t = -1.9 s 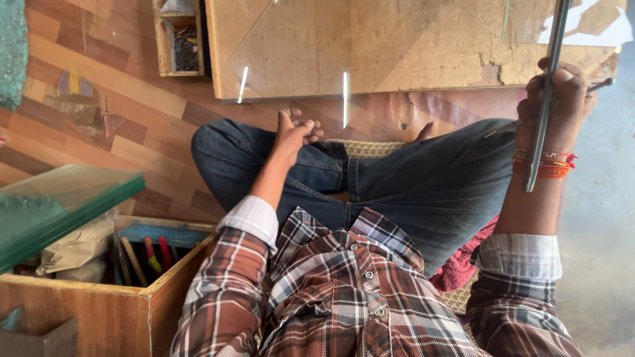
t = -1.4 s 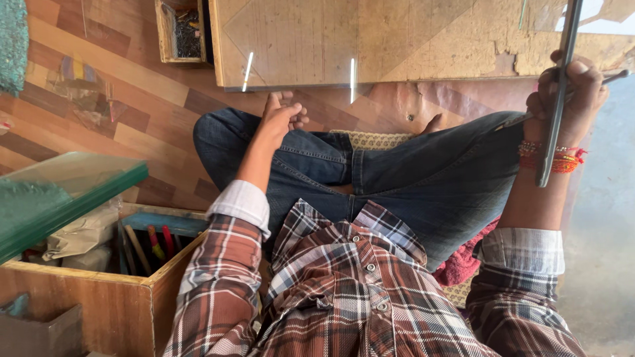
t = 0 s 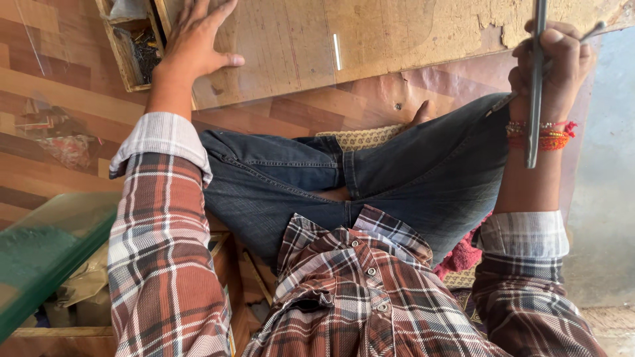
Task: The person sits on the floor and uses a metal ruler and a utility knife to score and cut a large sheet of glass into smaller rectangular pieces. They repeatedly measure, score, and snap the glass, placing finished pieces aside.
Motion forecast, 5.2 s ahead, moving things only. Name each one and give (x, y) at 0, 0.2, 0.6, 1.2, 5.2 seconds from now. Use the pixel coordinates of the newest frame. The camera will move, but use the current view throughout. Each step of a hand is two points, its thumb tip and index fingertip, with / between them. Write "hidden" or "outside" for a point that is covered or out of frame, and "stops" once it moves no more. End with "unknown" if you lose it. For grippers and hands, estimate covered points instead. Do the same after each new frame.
long metal ruler: (537, 79) (516, 72) (466, 62) (392, 67) hidden
pen-shaped glass cutter: (590, 34) (559, 18) (484, 32) (413, 45) hidden
large clear glass sheet: (273, 45) (272, 45) (284, 51) (306, 52) (295, 110)
left hand: (244, 63)/outside (239, 58)/outside (234, 57)/outside (279, 43)/outside unknown
right hand: (554, 30)/(536, 35) (529, 22)/(518, 23) (466, 3)/(471, 5) (391, 63)/(400, 38) unknown

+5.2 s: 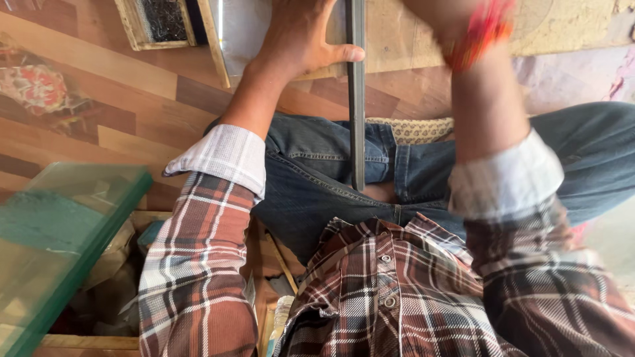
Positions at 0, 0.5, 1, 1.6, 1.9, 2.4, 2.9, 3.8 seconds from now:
long metal ruler: hidden hidden (375, 89) (461, 115) stops
pen-shaped glass cutter: hidden (388, 100) (385, 139) (458, 194) (405, 135) (405, 123) (402, 128) (400, 136)
large clear glass sheet: (342, 40) (342, 40) (342, 40) (342, 40) (366, 62) (365, 62) (361, 65) (416, 58)

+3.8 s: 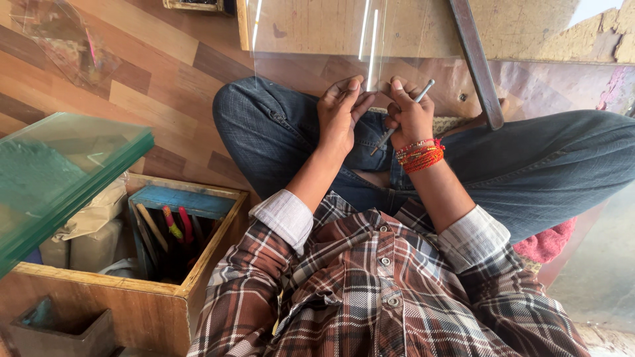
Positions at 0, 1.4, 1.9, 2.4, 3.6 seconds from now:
long metal ruler: (476, 61) (476, 61) (476, 61) (476, 61) (353, 49)
pen-shaped glass cutter: (404, 116) (396, 82) (386, 97) outside hidden
large clear glass sheet: (427, 45) outside outside (432, 7) (407, 17)
right hand: (398, 82)/(394, 81) (377, 56)/(373, 47) (366, 70)/(362, 64) (482, 9)/outside outside

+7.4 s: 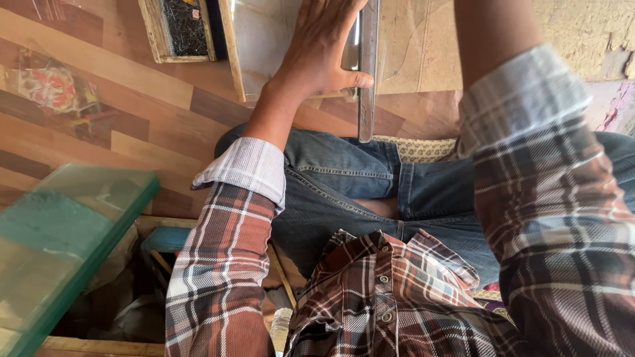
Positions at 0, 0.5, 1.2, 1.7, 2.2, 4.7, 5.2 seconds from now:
long metal ruler: (368, 60) (368, 66) (370, 54) outside (471, 56) stops
pen-shaped glass cutter: hidden hidden (408, 122) (506, 131) (462, 151) outside (582, 55)
left hand: (368, 85)/outside (368, 87)/outside (374, 96)/(377, 2) (384, 157)/(389, 92) (352, 151)/(359, 139) unknown

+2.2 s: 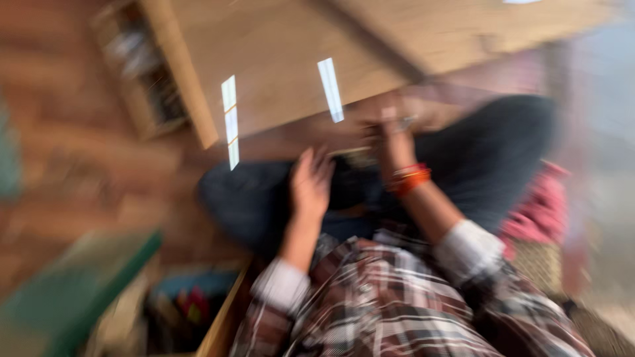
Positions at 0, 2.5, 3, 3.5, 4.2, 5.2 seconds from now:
long metal ruler: (369, 38) (369, 38) (369, 38) (379, 3) outside (540, 8)
pen-shaped glass cutter: (402, 123) outside (467, 9) (432, 20) outside (567, 18)
large clear glass sheet: (308, 74) (308, 74) (273, 64) (289, 60) (285, 46) (281, 39)
right hand: (388, 110)/(357, 119) (489, 4)/outside (440, 35)/(459, 10) (419, 37)/(430, 24) outside (526, 30)/(543, 9)

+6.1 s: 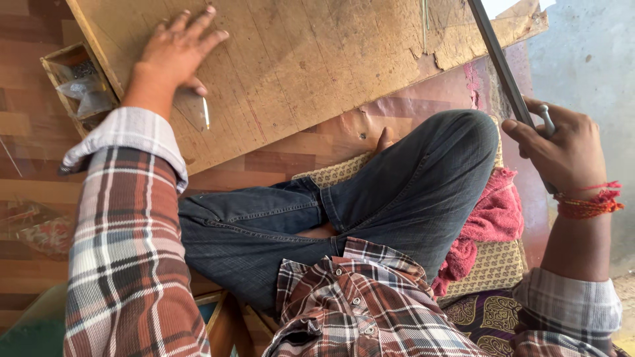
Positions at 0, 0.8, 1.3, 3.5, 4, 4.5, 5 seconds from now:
long metal ruler: (501, 69) (339, 87) (286, 109) (225, 117) (232, 115) (235, 123) (242, 136)
pen-shaped glass cutter: (547, 121) (393, 119) (312, 151) hidden hidden (254, 71) (271, 153)
large clear glass sheet: (233, 55) (226, 91) (234, 97) (231, 112) stops
left hand: (202, 96)/(225, 30) (216, 118)/(206, 80) (220, 127)/(205, 93) (259, 142)/(217, 67) (266, 138)/(224, 65) (264, 137)/(227, 68) (258, 122)/(222, 71)
right hand: (505, 122)/(519, 103) (363, 122)/(360, 98) (301, 156)/(305, 118) unknown

